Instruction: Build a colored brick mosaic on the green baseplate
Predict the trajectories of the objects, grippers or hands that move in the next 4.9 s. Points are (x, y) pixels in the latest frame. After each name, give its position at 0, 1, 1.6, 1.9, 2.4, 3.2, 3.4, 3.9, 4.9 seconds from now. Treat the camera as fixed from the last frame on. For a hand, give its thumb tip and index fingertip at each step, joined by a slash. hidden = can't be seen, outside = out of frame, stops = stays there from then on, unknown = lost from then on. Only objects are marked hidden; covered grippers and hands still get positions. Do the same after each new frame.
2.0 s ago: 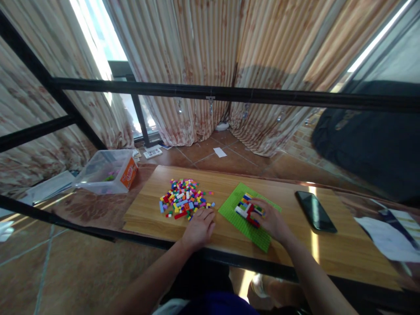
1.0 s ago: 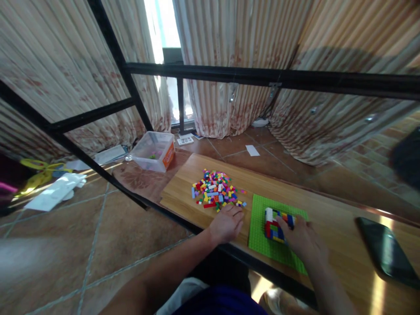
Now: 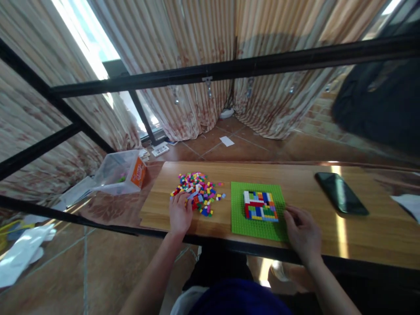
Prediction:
light blue brick: hidden (243, 191) (249, 189) (250, 189) (250, 190) (251, 190) stops
left hand: (189, 199)/(191, 196) (239, 194)/(241, 189) (247, 190)/(248, 192) (247, 189)/(246, 194) (246, 190)/(245, 193) (243, 193)/(248, 192) (252, 186)/(251, 190) (256, 190)/(254, 193) (255, 189)/(256, 187)

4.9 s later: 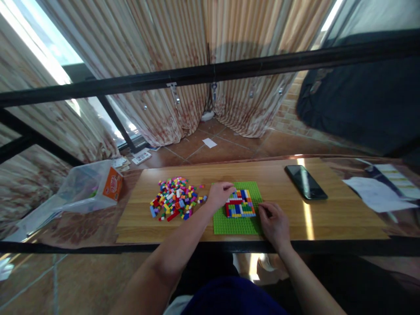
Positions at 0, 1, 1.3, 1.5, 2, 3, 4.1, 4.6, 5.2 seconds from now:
light blue brick: hidden hidden hidden hidden (227, 199) (231, 193) (236, 194) (234, 191) (231, 191)
left hand: (234, 188)/(235, 186) (182, 208)/(181, 201) (183, 205)/(183, 201) (197, 205)/(197, 201) (228, 202)/(230, 197) (234, 197)/(234, 188) (234, 190)/(235, 191) (233, 189)/(235, 192) (237, 194)/(235, 192)

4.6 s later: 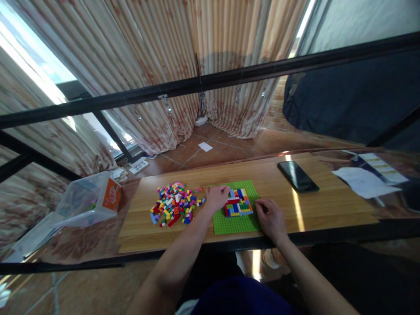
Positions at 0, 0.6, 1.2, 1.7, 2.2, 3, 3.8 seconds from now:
left hand: (230, 190)/(232, 193) (233, 195)/(232, 193) (197, 211)/(198, 202) (176, 215)/(177, 210) (175, 209)/(177, 208) (225, 194)/(227, 194) (224, 193)/(226, 192)

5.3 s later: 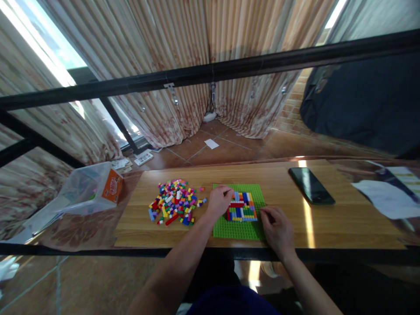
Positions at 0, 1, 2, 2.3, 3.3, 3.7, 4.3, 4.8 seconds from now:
left hand: (232, 191)/(235, 195) (228, 191)/(234, 192) (190, 202)/(195, 194) (171, 205)/(176, 199) (172, 197)/(171, 195) (166, 196)/(167, 197) (170, 196)/(170, 198) (173, 195)/(173, 194)

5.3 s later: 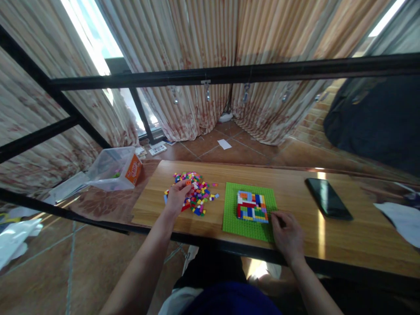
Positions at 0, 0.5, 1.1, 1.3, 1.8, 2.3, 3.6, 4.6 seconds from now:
long orange brick: (188, 183) (228, 195) (246, 189) (254, 189) (253, 190) (253, 191) (253, 195) (252, 196)
left hand: (193, 186)/(193, 183) (229, 198)/(231, 194) (247, 190)/(252, 188) (254, 192)/(259, 188) (253, 193)/(256, 189) (252, 194)/(255, 190) (251, 197)/(254, 193) (253, 190)/(250, 196)

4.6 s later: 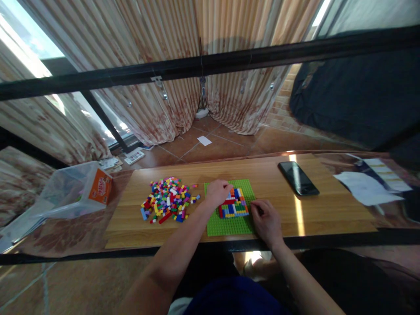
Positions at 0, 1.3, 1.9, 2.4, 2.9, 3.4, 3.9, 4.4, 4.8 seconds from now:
red brick: hidden hidden hidden hidden (166, 205) (243, 201) (237, 192) stops
left hand: (232, 185)/(230, 192) (133, 209)/(136, 205) (144, 211)/(152, 201) (142, 211)/(149, 205) (140, 209)/(148, 206) (141, 208)/(148, 204) stops
right hand: (253, 205)/(250, 205) (253, 206)/(253, 206) (181, 218)/(178, 216) (146, 210)/(146, 210) (166, 207)/(161, 205) (244, 203)/(244, 199) (240, 194)/(240, 194) (237, 192)/(235, 194) (238, 191)/(236, 193)

